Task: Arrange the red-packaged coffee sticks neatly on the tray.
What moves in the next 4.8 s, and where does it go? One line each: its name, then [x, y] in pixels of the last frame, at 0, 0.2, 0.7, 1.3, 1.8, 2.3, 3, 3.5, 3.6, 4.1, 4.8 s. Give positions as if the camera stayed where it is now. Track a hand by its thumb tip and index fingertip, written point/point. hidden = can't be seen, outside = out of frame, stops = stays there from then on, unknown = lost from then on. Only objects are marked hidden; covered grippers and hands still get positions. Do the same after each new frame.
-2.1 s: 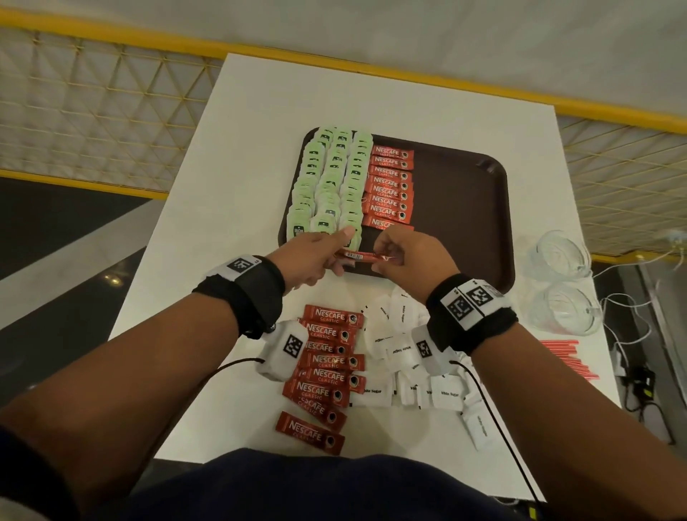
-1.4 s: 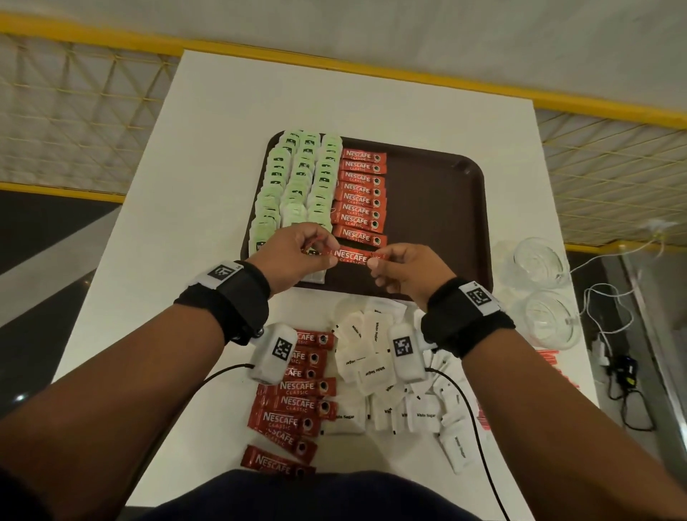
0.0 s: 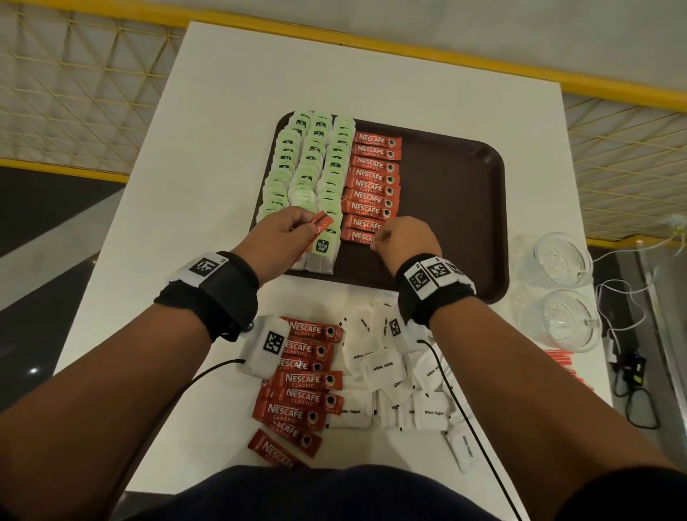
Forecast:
red Nescafe coffee stick: [321, 224] [324, 227] [347, 225] [371, 250] [367, 249] [366, 257] [366, 257] hidden hidden hidden hidden
red Nescafe coffee stick: [312, 330] [312, 330] [312, 330] [312, 330] [312, 330] [312, 330] [297, 329] [352, 270] [366, 271] [362, 262] [361, 259]
red Nescafe coffee stick: [305, 348] [305, 348] [305, 348] [305, 348] [305, 348] [305, 348] [307, 314] [308, 286] [307, 275] [310, 249] [362, 250]
left hand: [317, 218]/[323, 225] [318, 223]/[321, 221] [336, 211]/[339, 225] [332, 218]/[331, 219] [315, 233]/[315, 236] [281, 327]/[282, 323] [277, 335]/[274, 327] [279, 290]/[274, 287] [279, 281]/[274, 277] [291, 255]/[287, 254] [336, 246]/[330, 245]
right hand: [375, 243]/[376, 244] [372, 240]/[374, 241] [367, 224]/[364, 218] [399, 253]/[399, 246] [388, 249]/[398, 245] [338, 322]/[344, 316] [309, 341]/[315, 330] [366, 288]/[361, 277] [386, 275]/[379, 267] [376, 262]/[393, 258] [385, 254]/[386, 252]

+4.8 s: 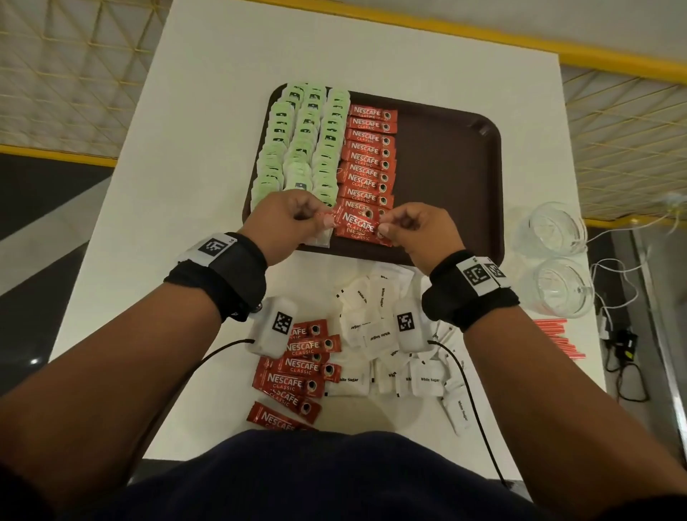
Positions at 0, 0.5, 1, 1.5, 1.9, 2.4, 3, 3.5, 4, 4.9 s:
red Nescafe coffee stick: [357, 221] [355, 244] stops
red Nescafe coffee stick: hidden [331, 201] [354, 225] [363, 224] [365, 227] [365, 227] [365, 227] [365, 227] [365, 227] hidden
red Nescafe coffee stick: [303, 330] [303, 330] [303, 330] [303, 330] [303, 330] [296, 320] [282, 278] [307, 193] [354, 184] [361, 212]
red Nescafe coffee stick: [309, 346] [309, 346] [309, 346] [309, 346] [309, 346] [303, 339] [299, 314] [362, 211] [367, 211] hidden
left hand: [331, 217]/[326, 216] [312, 201]/[311, 198] [334, 218]/[333, 218] [286, 234]/[287, 239] [286, 343]/[288, 318] [278, 330]/[278, 322] [266, 290]/[265, 285] [283, 199]/[283, 196] [337, 179]/[338, 175] [309, 220]/[308, 223]
right hand: [381, 225]/[382, 223] [376, 241]/[378, 240] [377, 221]/[376, 220] [381, 225]/[389, 221] [321, 339]/[323, 334] [320, 336]/[320, 328] [315, 309]/[318, 308] [381, 209]/[379, 210] [382, 161]/[379, 170] [369, 215]/[378, 209]

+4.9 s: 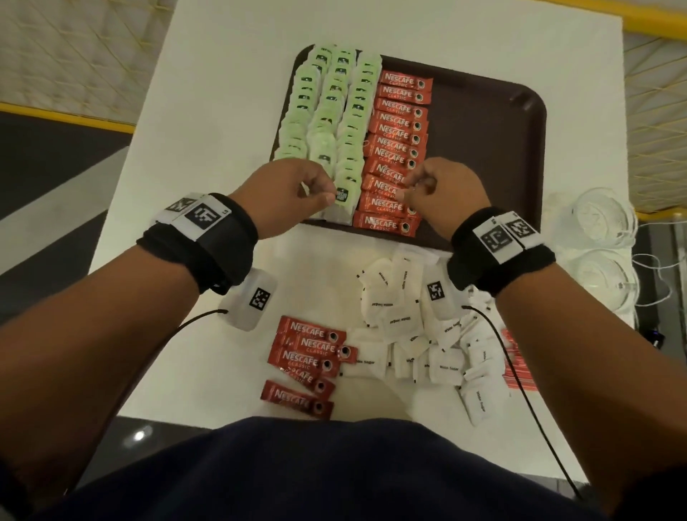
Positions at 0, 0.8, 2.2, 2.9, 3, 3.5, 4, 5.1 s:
red Nescafe coffee stick: [388, 189] [394, 175] [394, 175] hidden hidden hidden hidden hidden
bunch of red coffee sticks: [306, 361] [314, 355] [342, 245] [347, 196] [352, 187] [331, 130] [314, 125] [309, 135]
red Nescafe coffee stick: hidden hidden [367, 241] [386, 208] [389, 204] [412, 165] [398, 144] [398, 160]
red Nescafe coffee stick: hidden hidden [339, 251] [365, 217] [368, 213] [353, 164] [342, 160] [336, 170]
left hand: [333, 195]/[331, 197] [300, 374]/[316, 314] [308, 255]/[301, 260] [339, 180]/[349, 179] [355, 180]/[358, 180] [337, 140]/[339, 137] [320, 136]/[324, 138] [316, 144]/[319, 144]
right hand: [397, 192]/[407, 186] [323, 350]/[331, 325] [368, 254]/[365, 256] [388, 220]/[387, 222] [390, 215]/[390, 218] [436, 150]/[419, 147] [415, 146]/[413, 134] [426, 154]/[434, 161]

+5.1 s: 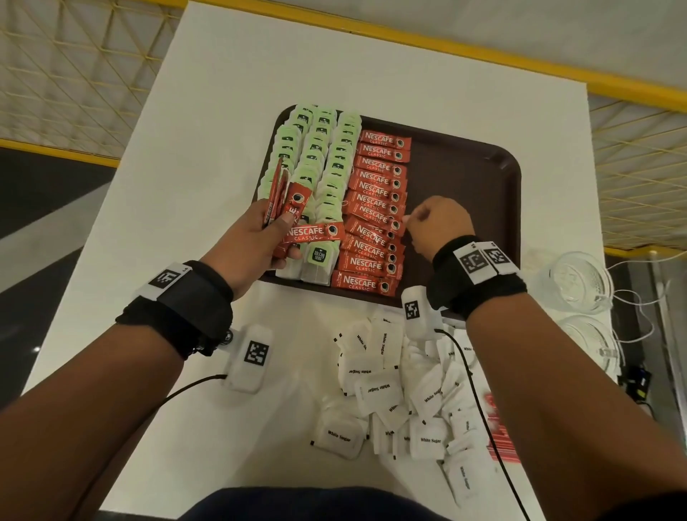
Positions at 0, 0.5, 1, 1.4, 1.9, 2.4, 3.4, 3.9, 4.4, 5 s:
bunch of red coffee sticks: [286, 199] [293, 204] [307, 180] [305, 189] [343, 178] [322, 167] [314, 147] [342, 155] [355, 151] [327, 143]
red Nescafe coffee stick: [312, 232] [319, 237] [366, 195] [378, 200] stops
red Nescafe coffee stick: hidden hidden hidden hidden [359, 210] [381, 184] stops
red Nescafe coffee stick: hidden hidden hidden hidden hidden [323, 182] [388, 174] stops
red Nescafe coffee stick: hidden hidden hidden hidden hidden hidden hidden hidden [364, 151] [382, 161]
left hand: [291, 210]/[296, 207] [300, 215]/[304, 211] [310, 188]/[318, 189] [306, 193]/[314, 194] [353, 192]/[351, 191] [320, 170]/[329, 172] [318, 171]/[326, 178] [326, 165]/[331, 190] [346, 150]/[332, 168] [313, 152]/[316, 156]
right hand: [405, 213]/[413, 219] [413, 219]/[412, 219] [392, 208]/[388, 204] [400, 200]/[410, 198] [371, 195]/[372, 191] [409, 183]/[412, 179] [412, 178]/[416, 175] [404, 134]/[406, 158] [386, 145]/[387, 144] [401, 156]/[409, 160]

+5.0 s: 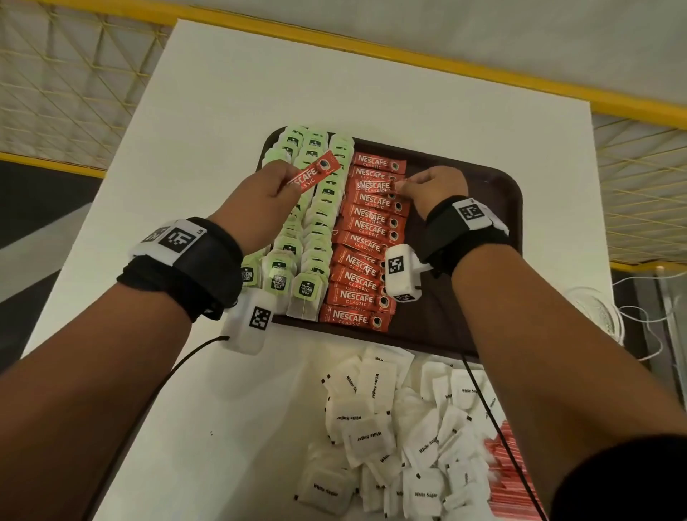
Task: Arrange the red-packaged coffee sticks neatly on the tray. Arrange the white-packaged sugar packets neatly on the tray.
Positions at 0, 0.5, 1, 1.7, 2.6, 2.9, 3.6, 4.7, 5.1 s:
bunch of red coffee sticks: [313, 173] [331, 179] [375, 172] [364, 200] hidden hidden hidden hidden hidden
bunch of white sugar packets: hidden hidden hidden [353, 409] [370, 415] [371, 416] [389, 456] [532, 412] [422, 184]
left hand: [300, 181]/[304, 184] [320, 183]/[316, 177] [287, 188]/[282, 178] [329, 338]/[329, 338] [348, 423]/[332, 374] [336, 410]/[327, 384] [341, 432]/[336, 409] [533, 366]/[504, 324] [433, 206]/[402, 165]
right hand: [396, 181]/[404, 185] [360, 172]/[359, 169] [396, 173]/[399, 177] [392, 335]/[403, 339] [450, 465]/[414, 400] [429, 455]/[415, 401] [428, 470]/[439, 445] [495, 395]/[505, 357] [450, 220]/[469, 202]

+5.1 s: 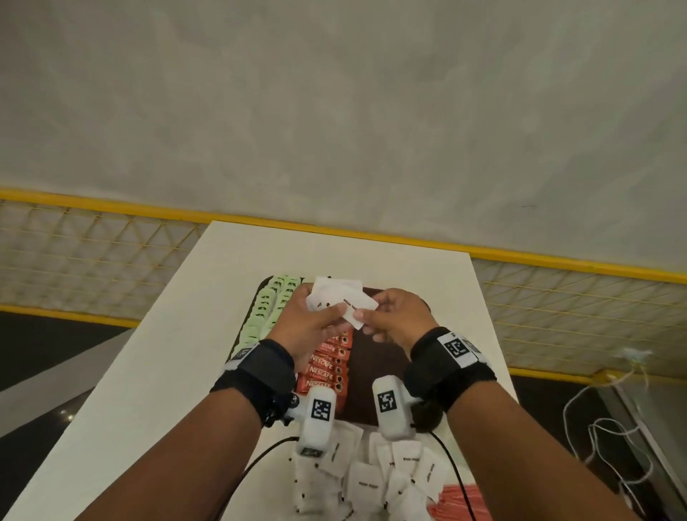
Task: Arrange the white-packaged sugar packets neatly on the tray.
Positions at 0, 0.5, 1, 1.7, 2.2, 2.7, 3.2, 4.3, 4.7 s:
bunch of white sugar packets: [336, 295] [317, 270] [316, 279] [335, 284] [321, 289] [329, 293] [327, 297] [329, 304] [334, 298]
white sugar packet: [359, 307] [376, 287] [369, 298] [367, 294] stops
white sugar packet: hidden hidden hidden [353, 293] [370, 305] [369, 301] [368, 297] [368, 297] hidden
white sugar packet: hidden hidden hidden hidden hidden [340, 297] [370, 308] [368, 303] hidden
left hand: [344, 306]/[331, 289] [323, 278]/[313, 269] [320, 285]/[311, 279] [339, 289]/[332, 285] [324, 294]/[316, 290] [336, 299]/[324, 290] [325, 299]/[327, 297] [325, 303]/[330, 300] [345, 305]/[341, 300]
right hand: [355, 314]/[368, 306] [381, 291]/[382, 290] [372, 299]/[382, 300] [358, 296]/[362, 295] [379, 305]/[383, 304] [353, 293]/[358, 300] [377, 308]/[381, 308] [379, 310]/[381, 310] [343, 310]/[346, 311]

